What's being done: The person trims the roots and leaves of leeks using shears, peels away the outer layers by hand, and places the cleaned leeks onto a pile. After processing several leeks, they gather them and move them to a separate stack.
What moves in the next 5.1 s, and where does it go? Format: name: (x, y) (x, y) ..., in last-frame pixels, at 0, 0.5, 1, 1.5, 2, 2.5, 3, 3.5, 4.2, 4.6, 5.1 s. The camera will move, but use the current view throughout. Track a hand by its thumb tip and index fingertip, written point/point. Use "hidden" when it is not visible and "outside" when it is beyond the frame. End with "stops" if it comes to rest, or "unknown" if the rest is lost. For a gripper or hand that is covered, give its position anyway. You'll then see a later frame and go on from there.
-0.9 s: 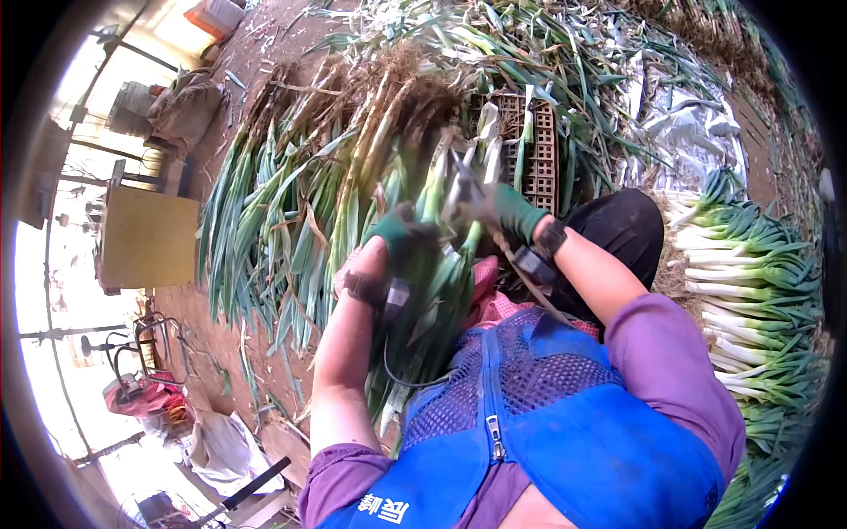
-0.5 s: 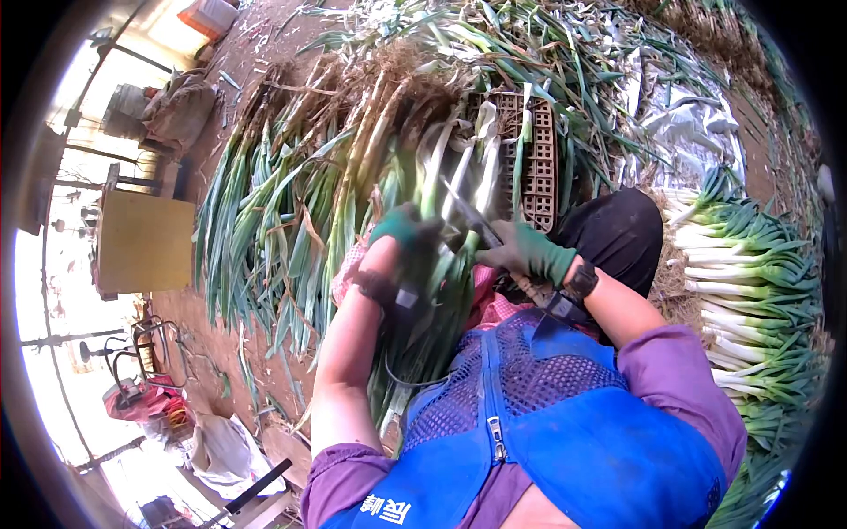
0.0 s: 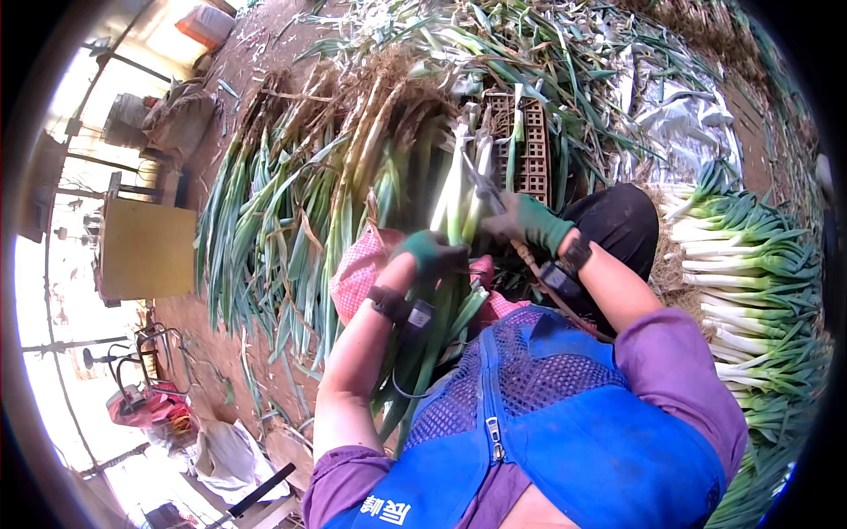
air blow gun with hose: (487, 193) (483, 185) (482, 176) (494, 188) (506, 217) (504, 209) (448, 247) (448, 246) (443, 253) (447, 230) (459, 271)
bunch of leeks with yellowish skins: (343, 216) (343, 216) (343, 216) (343, 216) (338, 219) (342, 209) (380, 240) (387, 244) (387, 249) stops
left hand: (464, 251)/(450, 259) (466, 253)/(454, 260) (464, 286)/(447, 255) (319, 243)/(322, 238) (348, 222)/(333, 205) (358, 189)/(344, 182) (403, 226)/(394, 221) (412, 229)/(387, 208) (413, 237)/(390, 214) (403, 228)/(396, 224) (384, 216)/(390, 226)
right hand: (491, 222)/(502, 218) (483, 211)/(501, 199) (499, 201)/(506, 177) (492, 217)/(505, 202) (503, 246)/(524, 219) (497, 236)/(514, 230) (470, 295)/(469, 267) (465, 294)/(478, 272) (458, 292)/(466, 269) (462, 277)/(471, 255) (480, 314)/(484, 293)

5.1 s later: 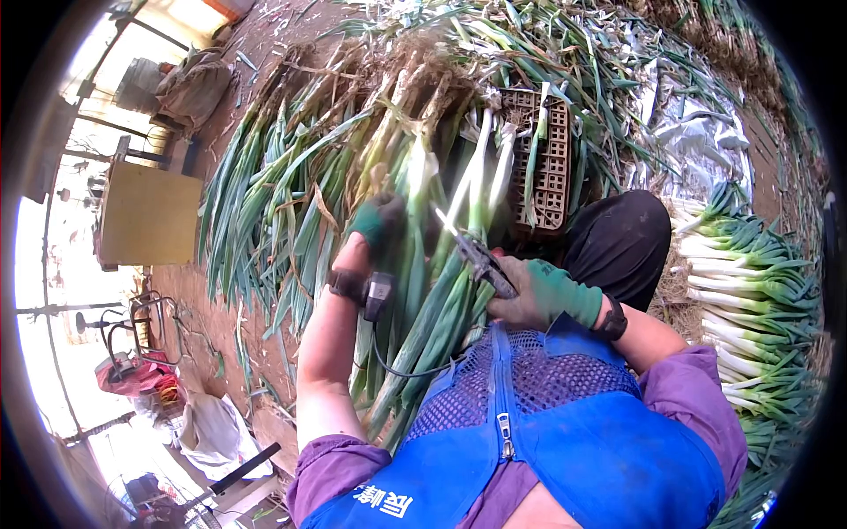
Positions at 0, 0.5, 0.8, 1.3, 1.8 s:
air blow gun with hose: (479, 258) (477, 212) (492, 190) (498, 195) (502, 169)
bunch of leeks with yellowish skins: (401, 235) (429, 238) (447, 239) (455, 241) (456, 242)
left hand: (405, 197)/(409, 207) (452, 222)/(428, 213) (468, 232)/(447, 217) (475, 239)/(456, 225) (477, 239)/(457, 224)
right hand: (498, 304)/(502, 284) (476, 254)/(495, 236) (485, 225)/(497, 201) (493, 230)/(510, 222) (493, 190)/(505, 199)

